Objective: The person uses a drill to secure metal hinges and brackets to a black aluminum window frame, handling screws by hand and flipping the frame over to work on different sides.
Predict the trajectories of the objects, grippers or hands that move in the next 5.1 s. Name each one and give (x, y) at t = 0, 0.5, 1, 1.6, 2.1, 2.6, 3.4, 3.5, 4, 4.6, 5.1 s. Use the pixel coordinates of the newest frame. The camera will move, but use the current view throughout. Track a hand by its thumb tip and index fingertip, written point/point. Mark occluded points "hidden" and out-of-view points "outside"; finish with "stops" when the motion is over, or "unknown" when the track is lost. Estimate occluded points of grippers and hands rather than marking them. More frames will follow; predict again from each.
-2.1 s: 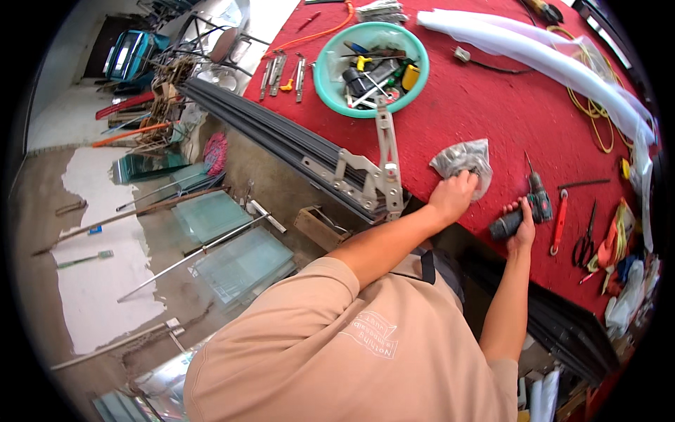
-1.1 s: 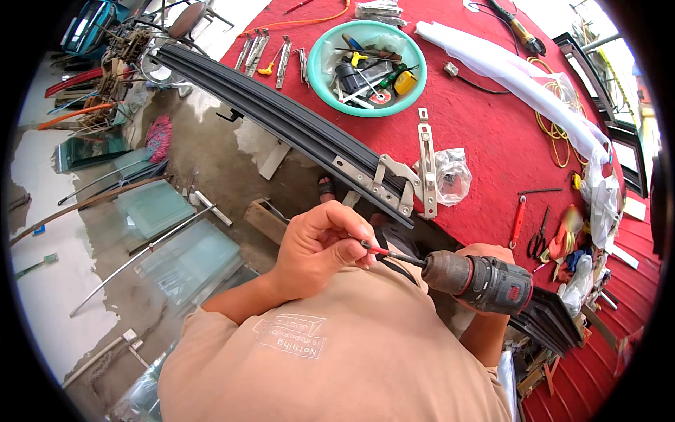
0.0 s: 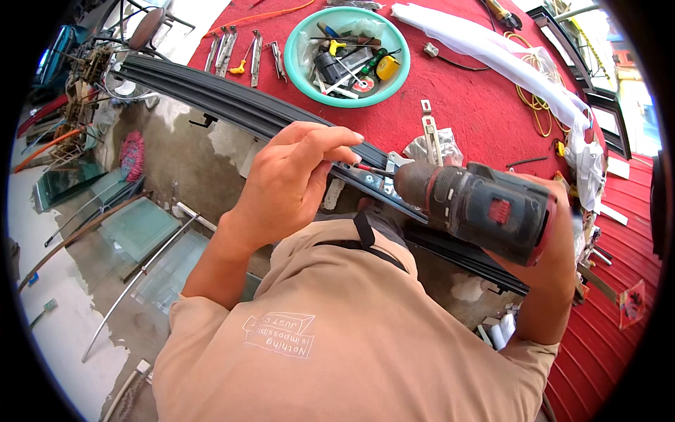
cordless drill: (480, 207) (468, 194) (466, 198) (468, 218) (468, 228) (457, 229) (458, 219) (458, 223) (449, 214) (443, 213) (443, 193)
black aluminum window frame: (258, 114) (260, 117) (264, 116) (240, 105) (250, 114) (248, 109) (252, 111) (254, 111) (250, 107) (245, 101) (239, 96)
left hand: (326, 163)/(355, 140) (319, 168)/(357, 142) (321, 169)/(357, 142) (313, 178)/(327, 116) (324, 166)/(328, 125) (312, 155)/(326, 131) (302, 167)/(327, 132) (302, 167)/(328, 132) (303, 168)/(327, 132) (309, 169)/(328, 132) (320, 169)/(328, 130)
right hand: (480, 242)/(486, 197) (478, 223)/(481, 182) (473, 229)/(483, 189) (484, 227)/(490, 185) (486, 199)/(495, 162) (483, 196)/(492, 155) (482, 184)/(487, 142) (484, 182)/(488, 143) (476, 170)/(479, 133) (473, 169)/(477, 132) (468, 154)/(467, 114)

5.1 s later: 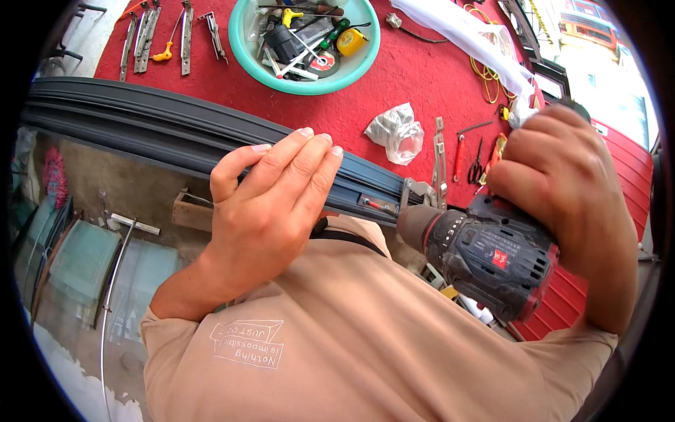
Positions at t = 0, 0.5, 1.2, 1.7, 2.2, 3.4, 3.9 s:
cordless drill: (487, 253) (484, 237) (462, 116) (424, 142) stops
black aluminum window frame: (216, 135) (214, 154) (268, 160) (268, 160) (334, 183) (303, 167) (291, 170)
folding metal window hinge: (418, 191) (418, 191) (420, 194) (415, 197) (395, 201) (363, 204) (350, 206)
left hand: (321, 198)/(331, 154) (325, 200)/(330, 151) (341, 205)/(444, 149) (351, 202)/(430, 142) (340, 217)/(387, 165) (321, 208)/(333, 176) (310, 212)/(322, 183)
right hand: (507, 217)/(514, 185) (493, 167)/(492, 113) (447, 124)/(448, 126) (411, 144)/(410, 148) stops

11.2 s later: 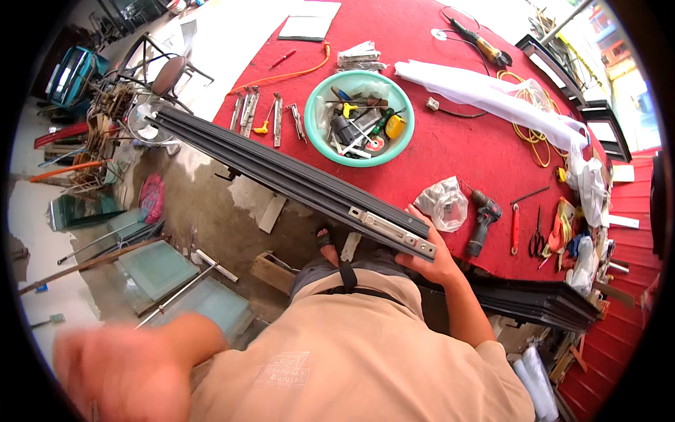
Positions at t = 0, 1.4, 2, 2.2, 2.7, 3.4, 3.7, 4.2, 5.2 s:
black aluminum window frame: (295, 179) (317, 218) (288, 231) (261, 228) (218, 254) (197, 223) (196, 234) (233, 262) (284, 283)
folding metal window hinge: (391, 231) (345, 242) (331, 259) (308, 266) (164, 262) hidden hidden hidden hidden
right hand: (398, 260)/(409, 211) (404, 330)/(405, 326) (367, 277)/(378, 239) (356, 276)/(360, 242) (243, 280)/(238, 227) (275, 235)/(274, 210) (292, 259)/(280, 219) (385, 295)/(379, 262) (397, 362)/(393, 309)

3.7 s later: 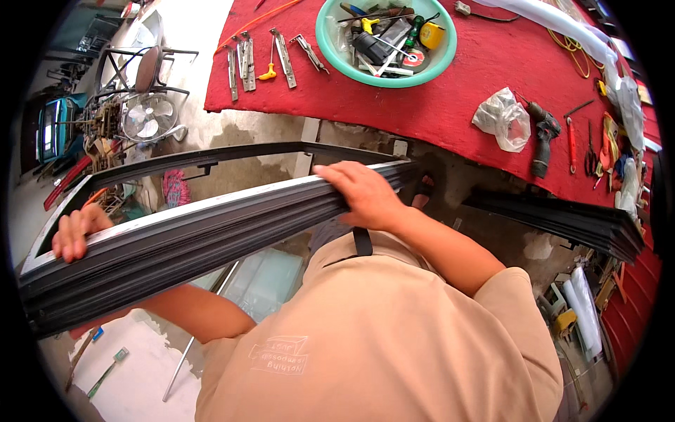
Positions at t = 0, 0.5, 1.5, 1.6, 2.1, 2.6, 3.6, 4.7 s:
black aluminum window frame: (221, 227) (279, 252) (348, 253) (350, 254) (350, 265) (337, 253) (402, 238) (447, 215)
left hand: (70, 303)/(59, 244) (66, 311)/(56, 243) (173, 207)/(186, 173) (181, 205)/(196, 173) (186, 209)/(204, 180) (210, 179)/(229, 160) (298, 162)/(328, 161) (301, 147)/(312, 147)
right hand: (345, 214)/(322, 170) (457, 236)/(448, 199) (493, 325)/(491, 267) (488, 329)/(484, 271) (457, 337)/(452, 276) (444, 353)/(446, 288) (444, 313)/(451, 250) (586, 366)/(633, 319)

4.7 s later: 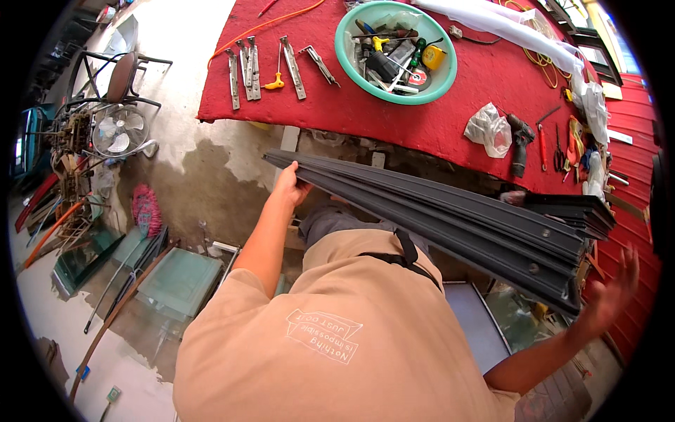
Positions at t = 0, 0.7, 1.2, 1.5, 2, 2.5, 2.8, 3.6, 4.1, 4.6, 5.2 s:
black aluminum window frame: (438, 216) (363, 131) (338, 155) (340, 169) (331, 155) (325, 138) (315, 138) (380, 139) (359, 148) (354, 163) (354, 185)
left hand: (292, 162)/(303, 161) (238, 139)/(250, 132) (220, 145)/(230, 137) (229, 149)/(239, 141) (229, 140)/(239, 133) (236, 140)/(247, 136) (215, 162)/(222, 160) (347, 95)/(335, 84) (314, 76)/(309, 76) (321, 91)/(307, 88) (278, 51)/(279, 41)
right hand: (597, 294)/(620, 256) (519, 228)/(507, 174) (498, 232)/(483, 173) (494, 232)/(480, 175) (479, 223)/(464, 164) (450, 203)/(435, 143) (440, 201)/(431, 145) (463, 238)/(470, 224) (529, 167)/(529, 161) (483, 147)/(485, 144) (479, 148)/(480, 144)

